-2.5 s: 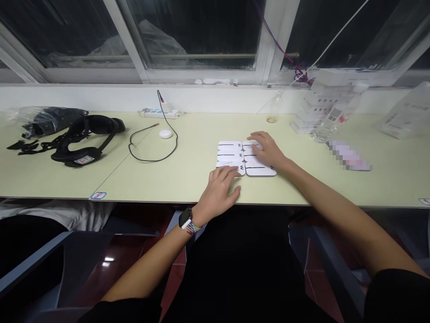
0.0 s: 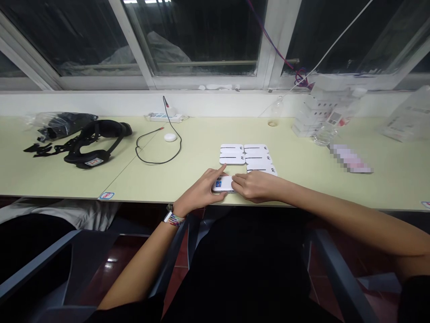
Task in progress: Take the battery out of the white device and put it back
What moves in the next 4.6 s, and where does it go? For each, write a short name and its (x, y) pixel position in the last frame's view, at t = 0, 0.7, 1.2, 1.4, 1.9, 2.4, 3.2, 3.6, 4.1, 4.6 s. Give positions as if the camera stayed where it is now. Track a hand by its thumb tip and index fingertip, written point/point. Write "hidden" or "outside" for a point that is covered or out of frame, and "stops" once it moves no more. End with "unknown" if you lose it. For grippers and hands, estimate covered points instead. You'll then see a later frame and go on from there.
white back cover with blue label: (226, 183) (228, 179) (260, 155) stops
black flat battery: hidden hidden (227, 183) (227, 183) (224, 185) (227, 187) (232, 183) (228, 181) (246, 179) (255, 183)
left hand: (226, 193)/(231, 163) (226, 193)/(229, 163) (221, 193)/(222, 165) (217, 194)/(220, 164) (217, 193)/(217, 161) (219, 193)/(218, 162) (221, 192)/(219, 163) stops
right hand: (240, 186)/(240, 189) (241, 182)/(241, 184) (265, 161)/(260, 150) (267, 157)/(262, 150) (221, 185)/(222, 184) (222, 186)/(224, 184) (223, 168)/(221, 171) (220, 190)/(216, 184) (255, 181)/(254, 175) (269, 188)/(261, 175)

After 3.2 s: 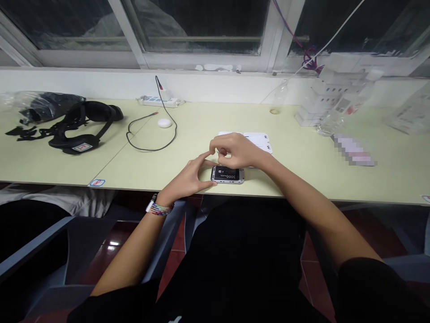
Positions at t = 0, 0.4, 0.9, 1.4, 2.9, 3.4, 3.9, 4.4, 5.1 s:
black flat battery: (228, 173) (224, 171) (243, 169) (252, 173) (253, 174) (253, 173) (249, 171) (233, 169) (226, 174)
right hand: (219, 157)/(216, 160) (216, 179)/(212, 174) (252, 171)/(251, 165) (266, 178)/(259, 165) (265, 179)/(259, 165) (266, 179)/(260, 165) (261, 173)/(255, 163) (231, 169)/(227, 164) (223, 179)/(210, 163)

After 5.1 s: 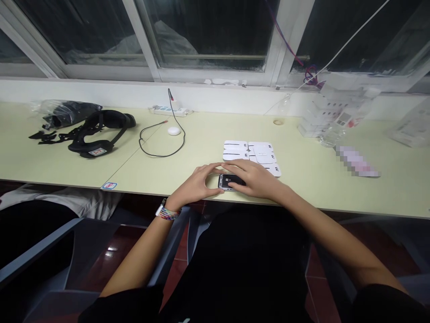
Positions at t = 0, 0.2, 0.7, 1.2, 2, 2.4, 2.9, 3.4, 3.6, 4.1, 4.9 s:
white pocket device: (232, 182) (233, 182) (234, 182) (234, 183) (232, 189) (232, 187) (235, 186) (234, 185) (234, 185) (236, 183) (240, 152)
white back cover with blue label: (264, 153) (264, 153) (264, 153) (245, 160) (234, 181) (233, 184) (235, 183) (234, 183) (234, 183) hidden hidden
left hand: (223, 190)/(224, 164) (224, 191)/(225, 165) (224, 190)/(226, 166) (224, 190)/(225, 165) (224, 190)/(227, 172) (223, 189)/(228, 173) (224, 190)/(228, 178) (223, 190)/(229, 179) (224, 190)/(228, 182) (224, 186)/(233, 176) (237, 162)/(246, 144)
right hand: (229, 185)/(217, 170) (230, 207)/(219, 183) (260, 151)/(269, 146) (256, 159)/(246, 155) (245, 192)/(232, 183) (242, 199)/(228, 188) (244, 193)/(234, 186) (244, 193)/(234, 188) (244, 192)/(233, 187) (250, 187)/(246, 160) (261, 167)/(260, 151)

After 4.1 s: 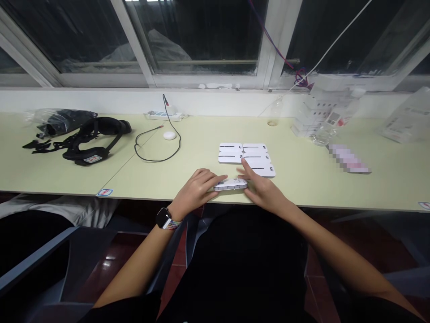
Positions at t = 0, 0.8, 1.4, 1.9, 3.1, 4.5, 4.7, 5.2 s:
white pocket device: (230, 185) (234, 154) (230, 139) (229, 140) (231, 147) stops
white pocket device: (230, 157) (230, 157) (230, 157) (231, 158) (232, 168) (228, 180) stops
white pocket device: (230, 147) (230, 147) (230, 147) (230, 148) (232, 157) stops
left hand: (220, 188)/(229, 178) (232, 163)/(240, 146) (233, 141)/(236, 136) (240, 146)/(241, 139) (239, 155)/(243, 147) (222, 173)/(227, 173) (222, 172)/(226, 173) (225, 191)/(235, 172)
right hand: (246, 188)/(240, 162) (256, 167)/(254, 152) (258, 172)/(251, 163) (248, 158)/(246, 149) (245, 154)/(246, 145) (241, 190)/(230, 180) (241, 191)/(230, 176) (239, 191)/(233, 185)

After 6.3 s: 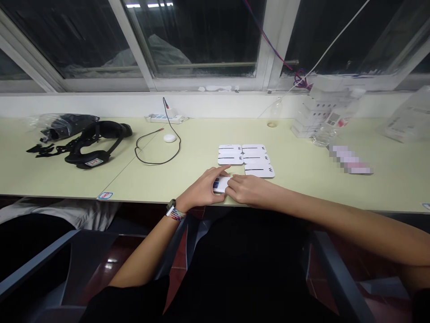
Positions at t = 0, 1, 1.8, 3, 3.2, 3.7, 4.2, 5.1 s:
white back cover with blue label: (226, 183) (227, 182) (259, 155) stops
black flat battery: hidden hidden (226, 183) hidden hidden (230, 189) (228, 185) (253, 182)
left hand: (221, 194)/(234, 166) (226, 194)/(232, 164) (226, 194)/(223, 156) (216, 193)/(215, 159) (216, 193)/(215, 159) (217, 194)/(216, 160) (218, 194)/(217, 164) (217, 193)/(221, 166)
right hand: (237, 188)/(234, 195) (235, 190)/(230, 182) (263, 162)/(260, 144) (219, 185)/(221, 185) (220, 186)/(222, 185) (220, 186)/(222, 185) (219, 180)/(216, 182) (261, 188)/(258, 177)

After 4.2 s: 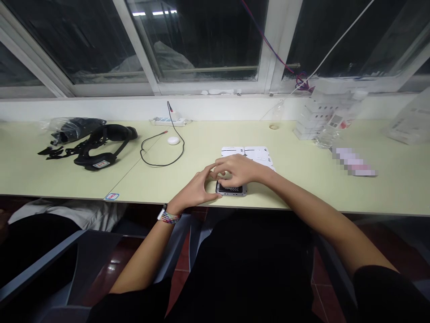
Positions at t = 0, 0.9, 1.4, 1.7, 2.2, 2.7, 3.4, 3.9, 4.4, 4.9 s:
black flat battery: (230, 187) (255, 183) (254, 185) (254, 185) (255, 184) (252, 181) (237, 180) (228, 183) (228, 185) (231, 185)
right hand: (222, 182)/(219, 183) (264, 189)/(261, 178) (264, 191)/(260, 180) (264, 191)/(259, 179) (264, 191)/(259, 179) (259, 186)/(256, 174) (234, 184)/(232, 176) (224, 190)/(220, 186) (227, 202)/(216, 182) (258, 153)/(263, 150)

